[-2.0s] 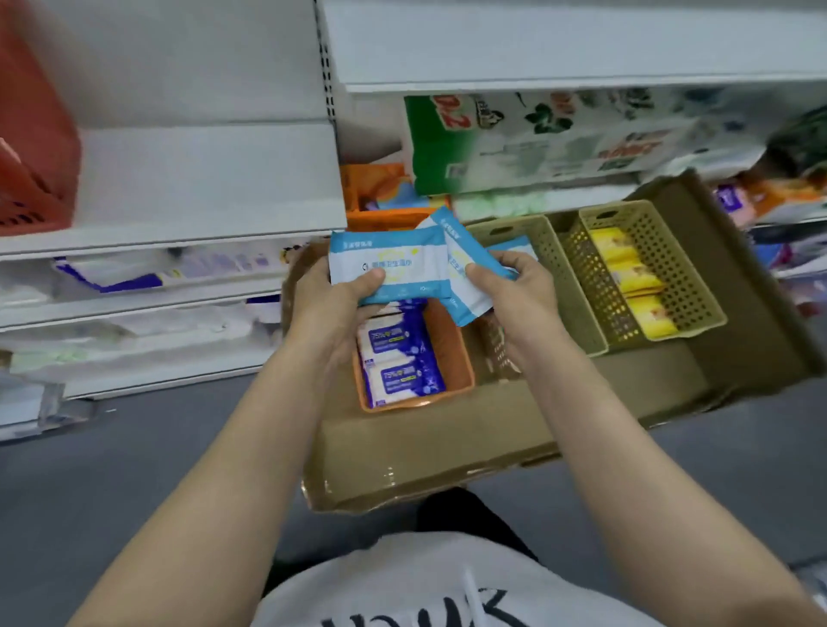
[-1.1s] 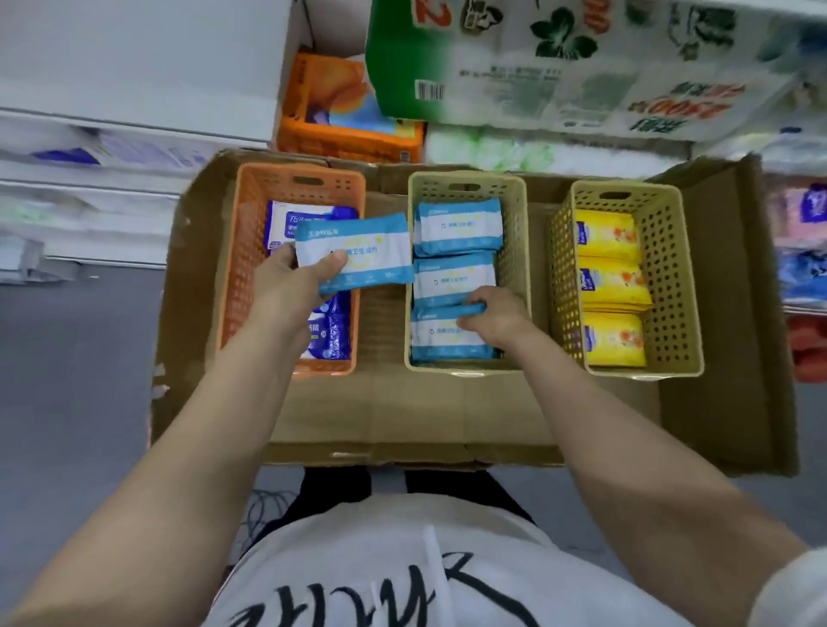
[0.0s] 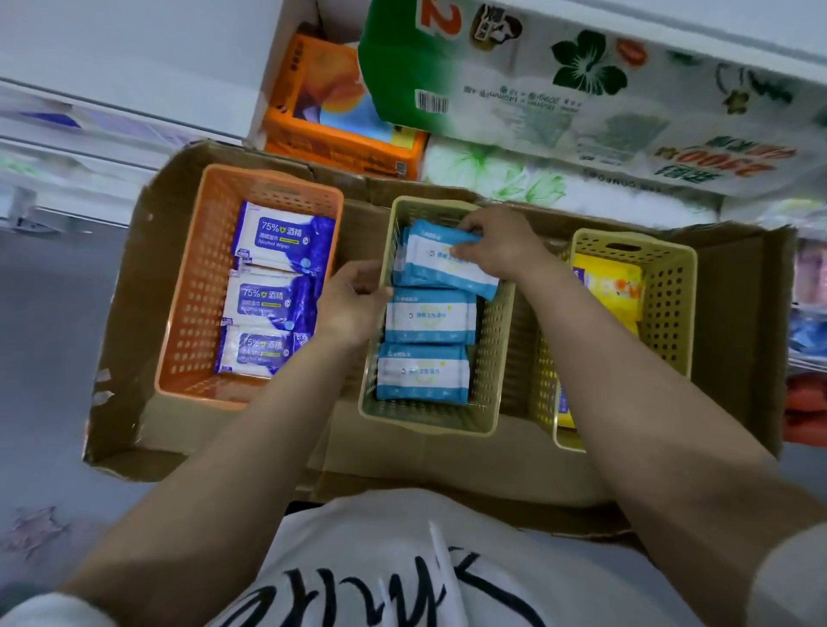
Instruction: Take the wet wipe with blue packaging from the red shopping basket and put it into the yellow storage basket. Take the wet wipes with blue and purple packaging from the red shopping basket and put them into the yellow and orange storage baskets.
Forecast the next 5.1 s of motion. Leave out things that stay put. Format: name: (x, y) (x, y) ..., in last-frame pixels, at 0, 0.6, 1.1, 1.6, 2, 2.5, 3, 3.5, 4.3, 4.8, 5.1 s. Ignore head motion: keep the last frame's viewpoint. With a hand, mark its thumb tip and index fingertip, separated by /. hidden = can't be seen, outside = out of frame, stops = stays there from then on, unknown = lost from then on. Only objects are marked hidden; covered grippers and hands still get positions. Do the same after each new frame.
blue wet wipe pack: (450, 261) (434, 255) (429, 255) (447, 258) stops
left hand: (390, 282)/(383, 263) (387, 291)/(387, 271) (387, 287)/(382, 267) (169, 290)/(171, 256) outside outside outside outside outside outside outside
right hand: (451, 249)/(457, 234) (438, 266)/(443, 234) (449, 273)/(438, 234) (343, 234)/(365, 188) outside outside outside outside outside outside outside

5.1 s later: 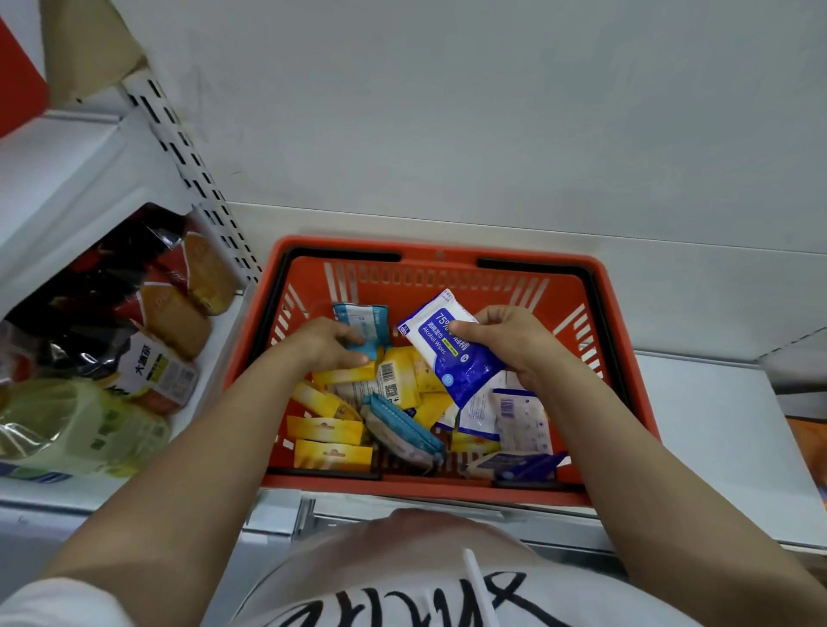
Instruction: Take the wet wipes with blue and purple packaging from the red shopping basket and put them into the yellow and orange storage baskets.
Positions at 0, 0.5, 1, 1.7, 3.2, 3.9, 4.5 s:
purple alcohol wipe pack: (450, 346) (449, 341) (464, 324) (714, 505) outside outside outside
blue wet wipe pack: (364, 350) (376, 350) (381, 309) (616, 456) outside outside outside
left hand: (368, 360)/(364, 345) (370, 370)/(370, 343) (357, 271)/(364, 282) (587, 413)/(576, 380) outside outside outside
right hand: (448, 324)/(465, 330) (447, 319)/(464, 326) (470, 305)/(477, 318) (722, 512)/(726, 502) outside outside outside

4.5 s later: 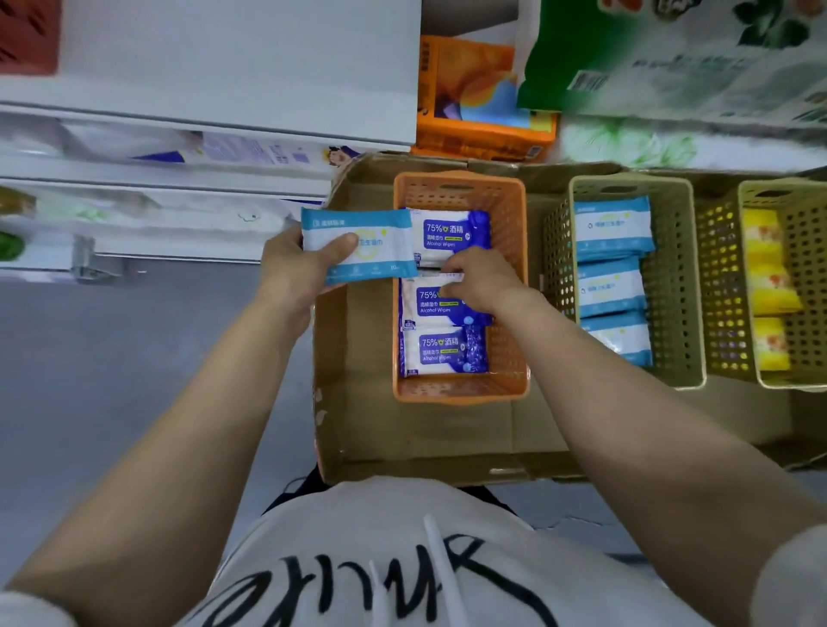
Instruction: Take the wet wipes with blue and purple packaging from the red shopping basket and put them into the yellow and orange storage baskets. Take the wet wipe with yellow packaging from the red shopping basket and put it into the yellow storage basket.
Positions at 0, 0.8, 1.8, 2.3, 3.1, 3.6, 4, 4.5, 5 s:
blue wet wipe pack: (359, 244) (454, 287) (608, 287) (606, 286) (614, 286) stops
left hand: (355, 233)/(337, 226) (451, 279)/(439, 262) (584, 311)/(562, 276) (581, 311)/(562, 276) outside outside outside outside outside
right hand: (442, 290)/(442, 267) (462, 275)/(458, 255) (619, 271)/(618, 246) (612, 291)/(615, 262) (254, 320)/(278, 235) outside outside outside outside

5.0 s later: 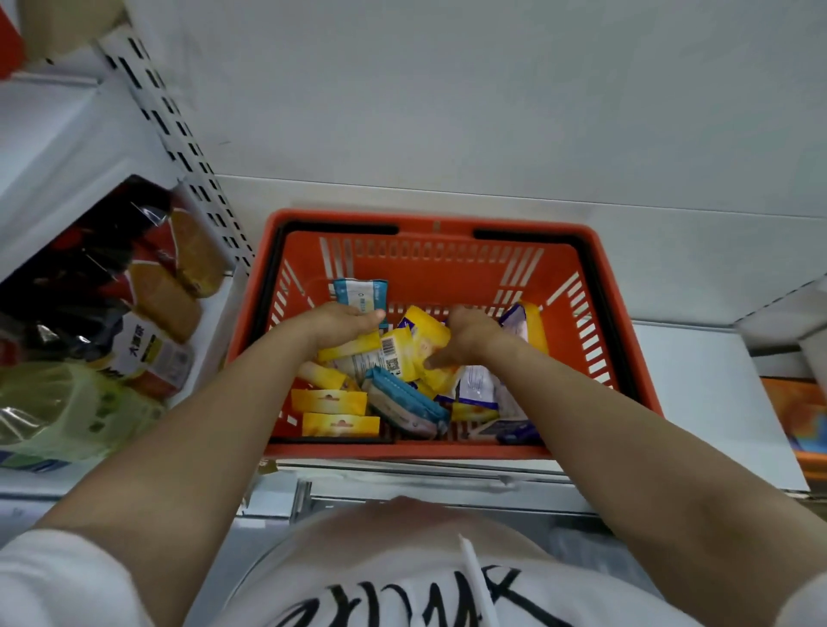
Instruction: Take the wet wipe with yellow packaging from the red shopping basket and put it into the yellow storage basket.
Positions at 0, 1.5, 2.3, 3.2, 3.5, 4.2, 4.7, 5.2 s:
yellow wet wipe pack: (430, 339) (521, 284) outside outside outside outside outside outside
yellow wet wipe pack: (349, 345) (428, 298) (700, 548) outside outside outside outside outside
left hand: (388, 309)/(366, 317) (419, 288)/(401, 289) (678, 536)/(594, 464) outside outside outside outside outside
right hand: (424, 365)/(452, 335) (525, 293)/(523, 293) outside outside outside outside outside outside

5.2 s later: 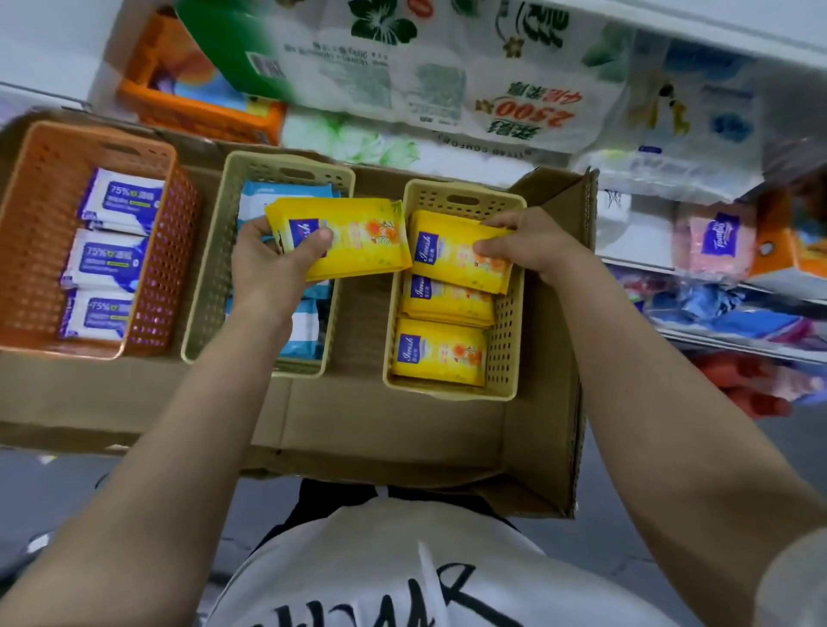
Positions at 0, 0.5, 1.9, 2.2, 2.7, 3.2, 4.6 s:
yellow wet wipe pack: (461, 251) (450, 234) (454, 235) (454, 235) (454, 235) (454, 235) hidden
yellow wet wipe pack: (339, 237) (353, 247) (444, 292) (443, 289) (444, 291) (429, 321) hidden
left hand: (331, 229)/(295, 223) (343, 238)/(309, 225) (398, 294)/(393, 273) (398, 294)/(393, 272) (398, 293)/(391, 272) (264, 269)/(253, 233) outside
right hand: (473, 248)/(479, 223) (461, 233)/(471, 203) (445, 280)/(448, 257) (434, 294)/(454, 258) (435, 295)/(462, 262) (418, 224)/(435, 186) outside

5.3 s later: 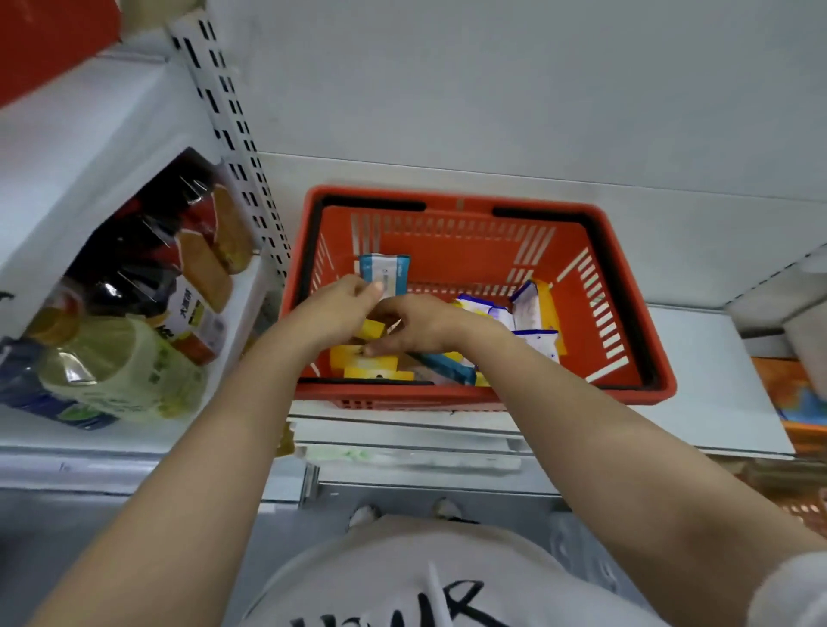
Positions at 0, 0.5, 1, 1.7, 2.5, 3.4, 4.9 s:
yellow wet wipe pack: (368, 330) (414, 288) (443, 247) (460, 284) (444, 243) (552, 259) outside
yellow wet wipe pack: (363, 361) (363, 361) (363, 361) (368, 350) (405, 290) (448, 296) outside
left hand: (380, 278)/(372, 283) (412, 250)/(403, 238) (441, 232)/(423, 225) (400, 334)/(390, 329) (392, 223)/(386, 237) (442, 281)/(429, 268) outside
right hand: (362, 355)/(371, 321) (434, 254)/(435, 264) (483, 214)/(453, 253) (458, 284)/(453, 245) (429, 289)/(431, 265) (545, 279)/(548, 262) outside

